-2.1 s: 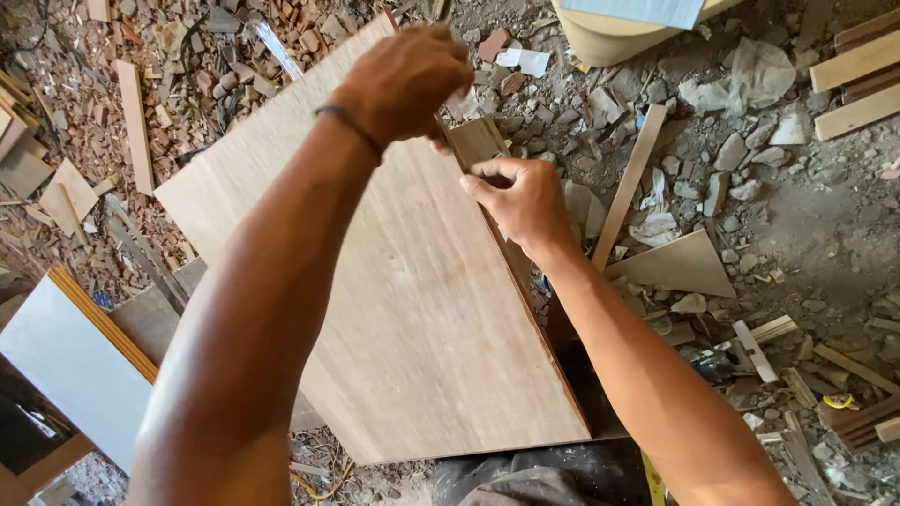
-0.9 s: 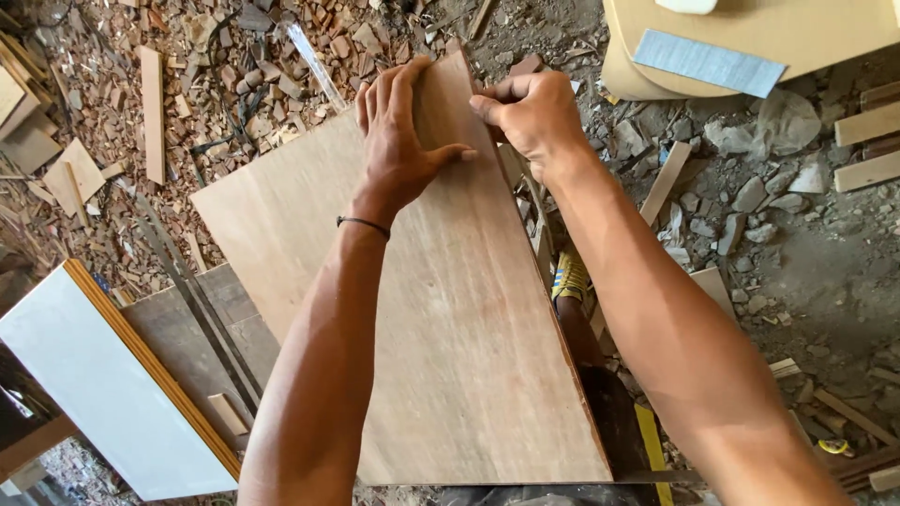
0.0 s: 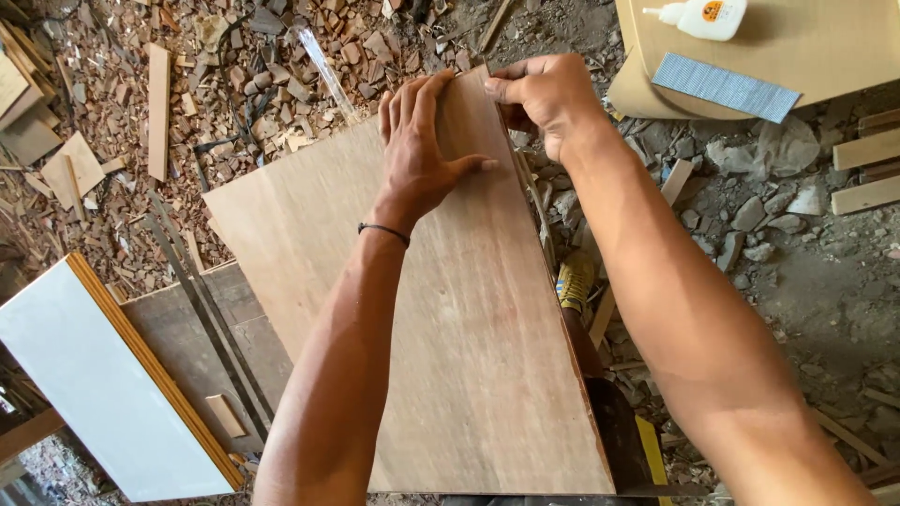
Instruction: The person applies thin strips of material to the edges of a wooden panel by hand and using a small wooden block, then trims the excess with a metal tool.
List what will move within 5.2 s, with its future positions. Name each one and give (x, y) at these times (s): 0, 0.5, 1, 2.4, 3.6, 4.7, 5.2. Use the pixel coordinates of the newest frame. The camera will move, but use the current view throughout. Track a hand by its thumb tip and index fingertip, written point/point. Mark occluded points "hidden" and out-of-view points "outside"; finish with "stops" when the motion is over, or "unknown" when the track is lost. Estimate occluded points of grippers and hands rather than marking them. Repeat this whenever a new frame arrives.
plywood panel: (425, 290) (426, 289) (414, 283) (475, 236) (423, 295) stops
small wooden block: (225, 415) (225, 415) (225, 415) (187, 456) outside outside (618, 487)
left hand: (491, 167)/(445, 71) (496, 166)/(448, 70) (487, 157)/(442, 71) (245, 400)/(224, 398) outside/(570, 471) (540, 346)/(508, 301) (546, 345)/(508, 308)
right hand: (489, 84)/(490, 80) (495, 72)/(491, 86) (517, 179)/(521, 185) (634, 414)/(647, 376) (614, 491)/(616, 459) (642, 503)/(638, 481) (641, 483)/(638, 463)

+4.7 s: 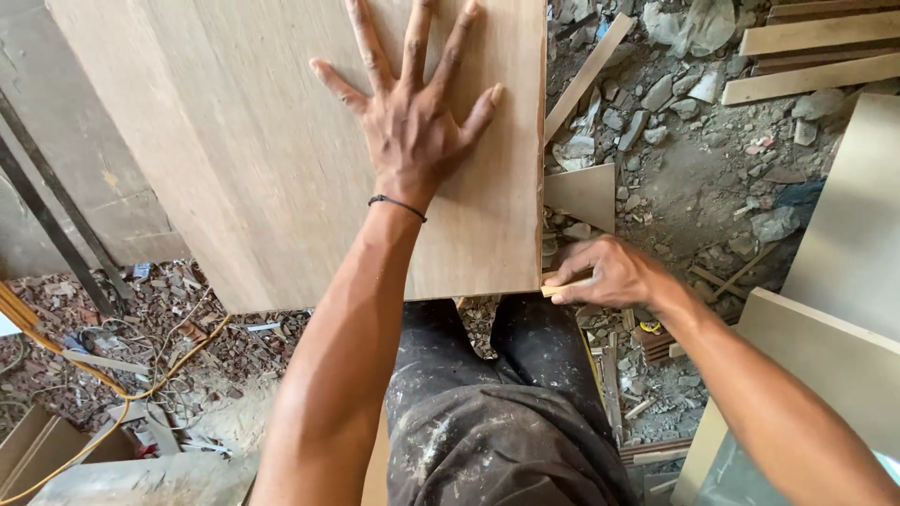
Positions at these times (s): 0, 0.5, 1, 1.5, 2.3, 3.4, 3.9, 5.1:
small wooden block: (558, 287) (558, 262) (555, 236) (552, 221) (558, 48) outside outside outside
left hand: (499, 88)/(469, 9) (506, 87)/outside (513, 83)/outside (505, 98)/(472, 12) (504, 109)/(478, 29) (499, 128)/(478, 45) (502, 128)/(481, 44) (505, 124)/(471, 39)
right hand: (558, 304)/(553, 288) (560, 286)/(556, 272) (562, 264)/(563, 252) (554, 253)/(556, 241) (556, 114)/(557, 109) outside outside outside

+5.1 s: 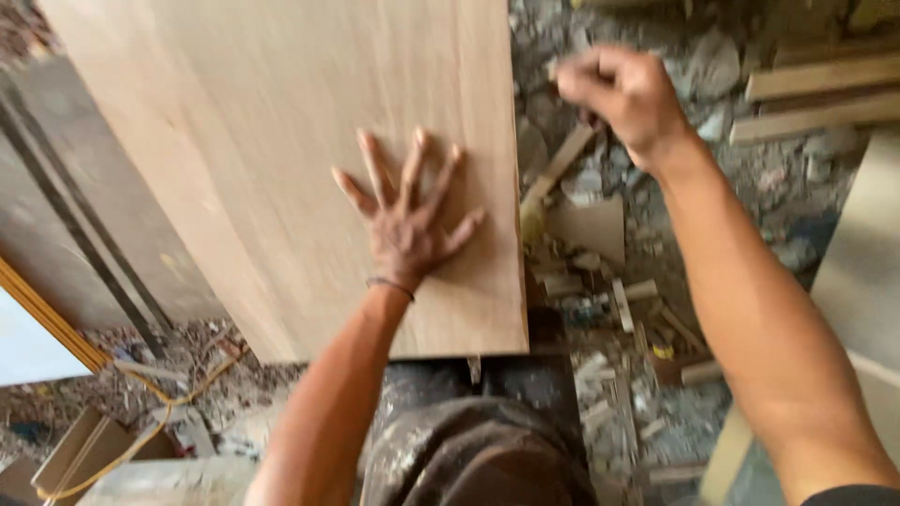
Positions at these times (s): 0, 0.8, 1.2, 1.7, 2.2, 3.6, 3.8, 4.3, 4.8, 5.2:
small wooden block: (557, 69) (544, 341) (538, 341) (537, 337) (537, 313) (527, 213) (522, 177) (509, 46) outside outside
left hand: (486, 218)/(456, 148) (476, 198)/(441, 151) (474, 194)/(444, 147) (478, 196)/(455, 139) (481, 202)/(454, 140) (482, 208)/(461, 145) stops
right hand: (562, 78)/(560, 82) (543, 357)/(542, 343) (541, 360)/(540, 347) (540, 350)/(546, 345) (538, 328)/(545, 329) (529, 221)/(530, 217) (522, 183)/(523, 180) (511, 56)/(519, 72) outside outside

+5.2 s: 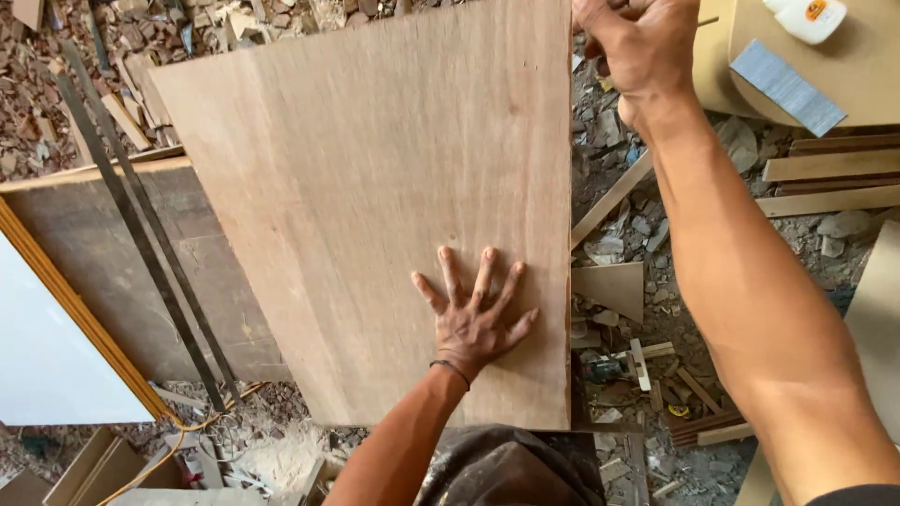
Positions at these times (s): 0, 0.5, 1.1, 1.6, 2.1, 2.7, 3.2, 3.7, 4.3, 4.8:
plywood panel: (394, 222) (394, 222) (394, 222) (394, 222) (394, 222) (394, 222) (394, 222) (394, 222) (394, 222) (475, 211)
small wooden block: (573, 150) (575, 242) (578, 329) (579, 417) (579, 374) (577, 218) (581, 21) (520, 164) (464, 296) (263, 336)
left hand: (535, 315)/(522, 264) (534, 312)/(519, 262) (538, 306)/(518, 252) (530, 298)/(512, 257) (531, 301)/(516, 256) (534, 311)/(520, 260) (535, 314)/(523, 264) (536, 316)/(522, 263) (440, 333)/(444, 305) (241, 347)/(241, 334)

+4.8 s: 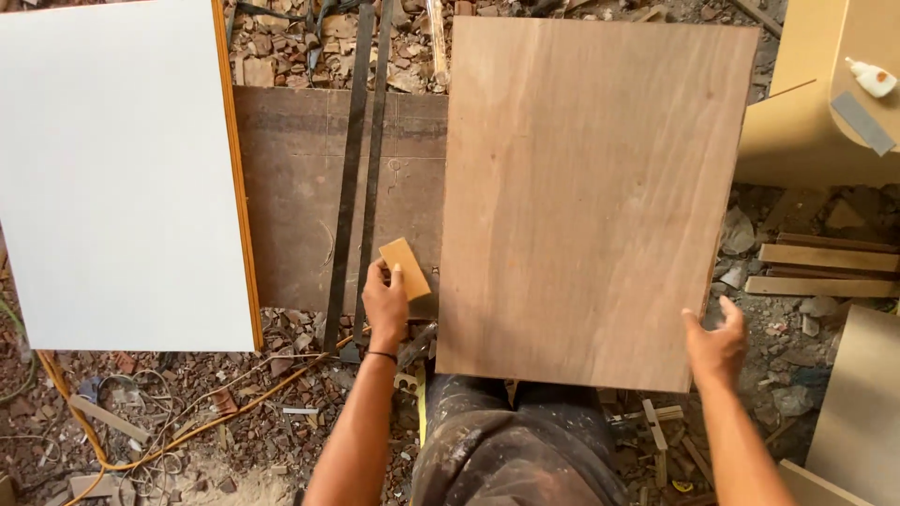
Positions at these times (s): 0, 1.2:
plywood panel: (588, 207) (578, 236)
left hand: (400, 265)/(393, 258) (491, 369)/(479, 368)
right hand: (682, 311)/(718, 297) (714, 321)/(720, 323)

